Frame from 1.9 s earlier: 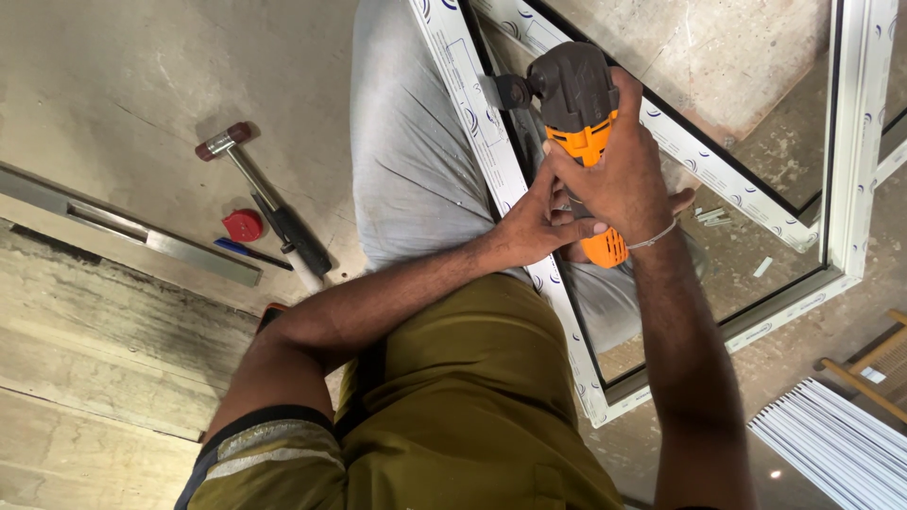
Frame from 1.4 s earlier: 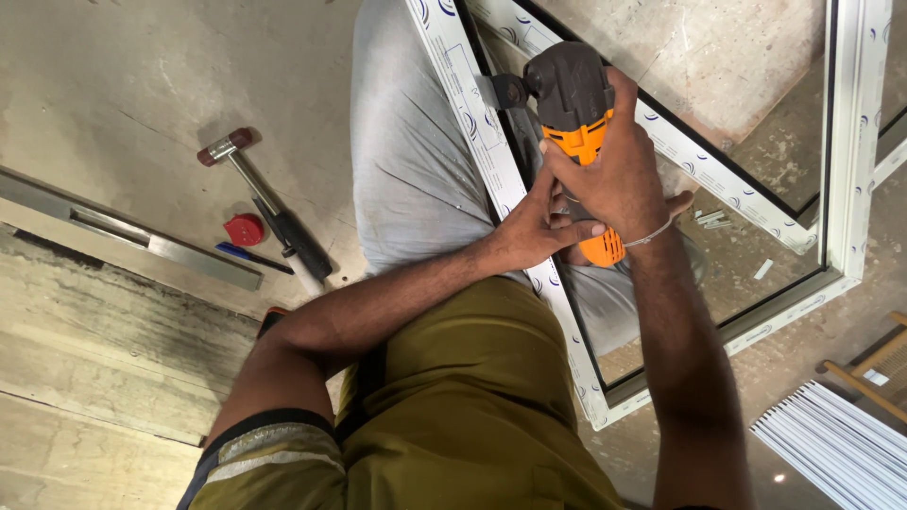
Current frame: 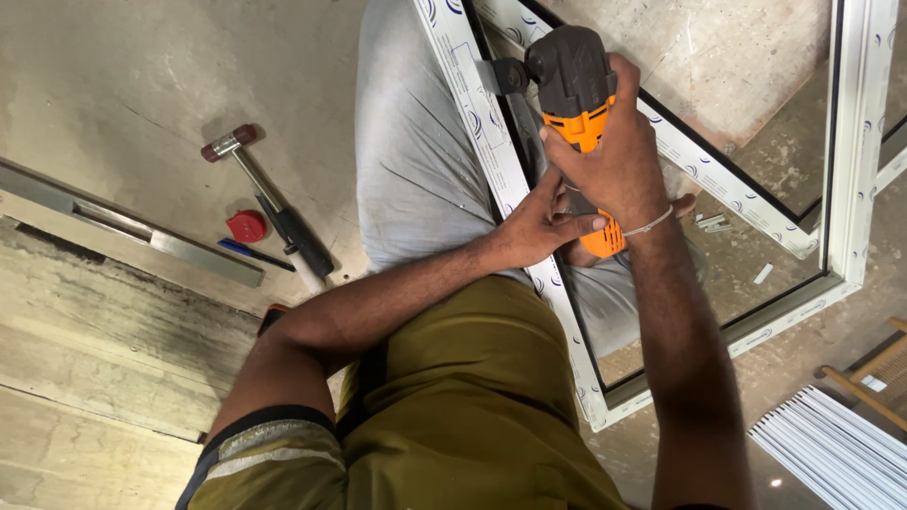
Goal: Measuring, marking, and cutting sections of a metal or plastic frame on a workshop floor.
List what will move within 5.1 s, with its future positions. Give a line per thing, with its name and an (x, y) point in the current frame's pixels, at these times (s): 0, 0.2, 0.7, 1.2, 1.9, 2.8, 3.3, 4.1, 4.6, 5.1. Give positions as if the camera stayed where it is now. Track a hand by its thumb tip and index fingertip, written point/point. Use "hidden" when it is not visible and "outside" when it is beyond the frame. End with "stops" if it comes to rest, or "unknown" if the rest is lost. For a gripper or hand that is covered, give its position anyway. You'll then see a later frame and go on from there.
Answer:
orange and grey oscillating multi-tool: (580, 127) (577, 126) (576, 119) (572, 111) (571, 107) (569, 108) (570, 108) (570, 105) (572, 100) (588, 150)
left hand: (598, 224)/(579, 153) (596, 224)/(585, 161) (595, 222)/(583, 161) (594, 220)/(584, 158) (594, 214)/(579, 151) (593, 208)/(578, 151) (592, 208)/(579, 153) (594, 209)/(582, 151) (593, 203)/(592, 149) (599, 238)/(595, 203)
right hand: (548, 135)/(607, 55) (546, 133)/(606, 52) (543, 128)/(601, 45) (539, 120)/(599, 39) (537, 115)/(596, 35) (535, 115)/(590, 39) (536, 115)/(592, 41) (535, 112)/(595, 37) (537, 108)/(599, 21) (557, 155)/(614, 69)

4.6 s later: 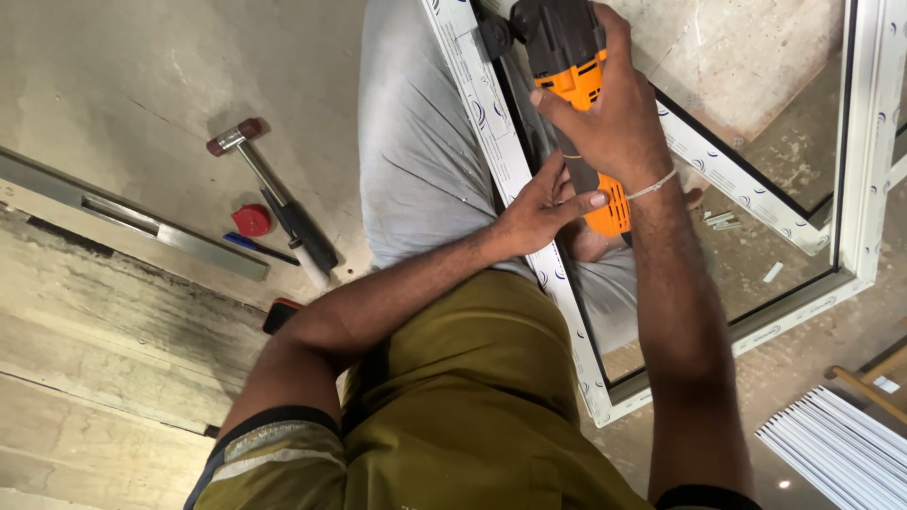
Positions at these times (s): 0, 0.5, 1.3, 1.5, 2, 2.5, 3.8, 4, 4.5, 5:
orange and grey oscillating multi-tool: (574, 92) (591, 143) (596, 155) (596, 153) (581, 94) (695, 143) (587, 169) stops
left hand: (597, 197)/(595, 144) (603, 232)/(599, 198) (600, 239)/(594, 219) (599, 241)/(591, 221) (598, 207)/(598, 161) (475, 193)/(514, 129) (582, 225)/(592, 165) (582, 227)/(594, 170) (582, 227)/(595, 170) (583, 228)/(594, 178)
right hand: (540, 101)/(600, 12) (560, 149)/(617, 61) (564, 162)/(619, 78) (565, 160)/(617, 78) (544, 104)/(602, 13) (651, 144)/(726, 59) (557, 173)/(614, 96) stops

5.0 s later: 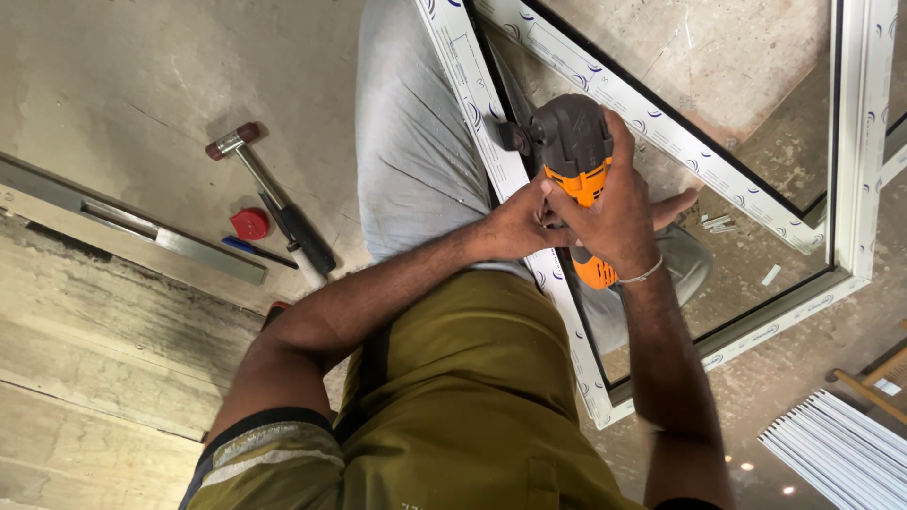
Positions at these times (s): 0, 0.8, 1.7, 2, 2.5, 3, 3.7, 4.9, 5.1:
orange and grey oscillating multi-tool: (581, 181) (582, 181) (582, 184) (582, 183) (581, 181) (579, 179) (577, 175) (576, 165) (574, 162)
left hand: (580, 238)/(591, 186) (581, 237)/(593, 187) (582, 245)/(597, 182) (582, 244)/(596, 189) (583, 245)/(597, 189) (581, 245)/(597, 201) (582, 244)/(600, 191) (585, 243)/(594, 206) (584, 243)/(596, 203)
right hand: (551, 183)/(606, 107) (550, 184)/(608, 106) (551, 187)/(609, 109) (551, 186)/(609, 109) (550, 186)/(608, 106) (547, 183)/(608, 106) (547, 181)/(606, 101) (543, 172)/(605, 91) (543, 170)/(604, 88)

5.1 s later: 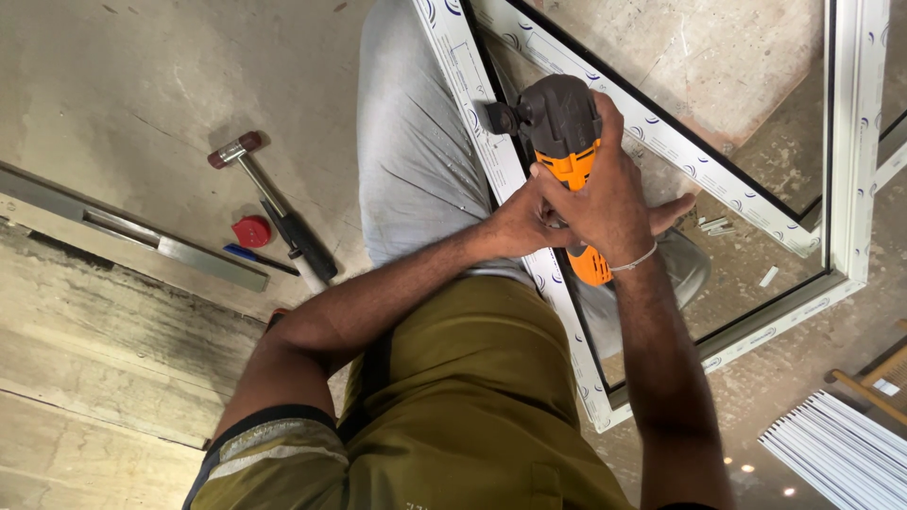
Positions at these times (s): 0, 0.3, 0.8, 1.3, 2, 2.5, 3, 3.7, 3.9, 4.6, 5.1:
orange and grey oscillating multi-tool: (570, 164) (567, 162) (567, 157) (566, 154) (565, 148) (564, 142) (563, 138) (561, 134) (559, 130) (558, 125) (555, 120)
left hand: (581, 244)/(592, 204) (579, 241)/(592, 202) (582, 234)/(591, 187) (580, 232)/(587, 177) (585, 230)/(573, 156) (589, 229)/(570, 154) (590, 227)/(563, 142) (590, 228)/(563, 142) (590, 226)/(559, 141) (588, 224)/(563, 146) (588, 221)/(568, 152)
right hand: (539, 172)/(598, 91) (538, 169)/(595, 87) (536, 164)/(595, 81) (536, 162)/(596, 77) (533, 155)/(593, 72) (532, 149)/(594, 65) (531, 144)/(589, 60) (529, 140)/(588, 54) (528, 137)/(589, 54) (524, 132)/(587, 47) (522, 127)/(584, 39)

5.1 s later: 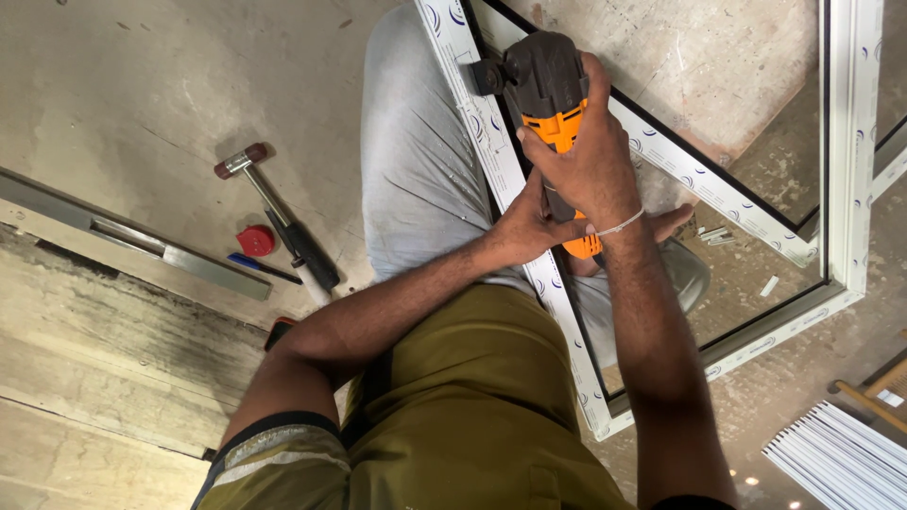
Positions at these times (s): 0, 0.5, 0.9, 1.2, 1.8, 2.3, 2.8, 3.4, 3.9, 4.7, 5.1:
orange and grey oscillating multi-tool: (557, 130) (557, 125) (556, 122) (556, 122) (557, 125) (556, 122) (557, 121) (554, 120) (556, 117) (575, 173) (571, 175)
left hand: (590, 229)/(570, 162) (591, 228)/(571, 165) (592, 229)/(570, 159) (592, 228)/(570, 158) (592, 226)/(569, 162) (591, 226)/(570, 161) (591, 222)/(569, 160) (591, 219)/(572, 159) (590, 218)/(576, 164) (589, 244)/(593, 228) (583, 246)/(589, 236)
right hand: (525, 136)/(586, 53) (525, 132)/(584, 47) (524, 129)/(586, 45) (525, 128)/(584, 44) (526, 131)/(584, 47) (525, 128)/(585, 45) (527, 127)/(586, 43) (523, 127)/(579, 43) (525, 125)/(580, 40) (542, 181)/(595, 103) (540, 182)/(592, 103)

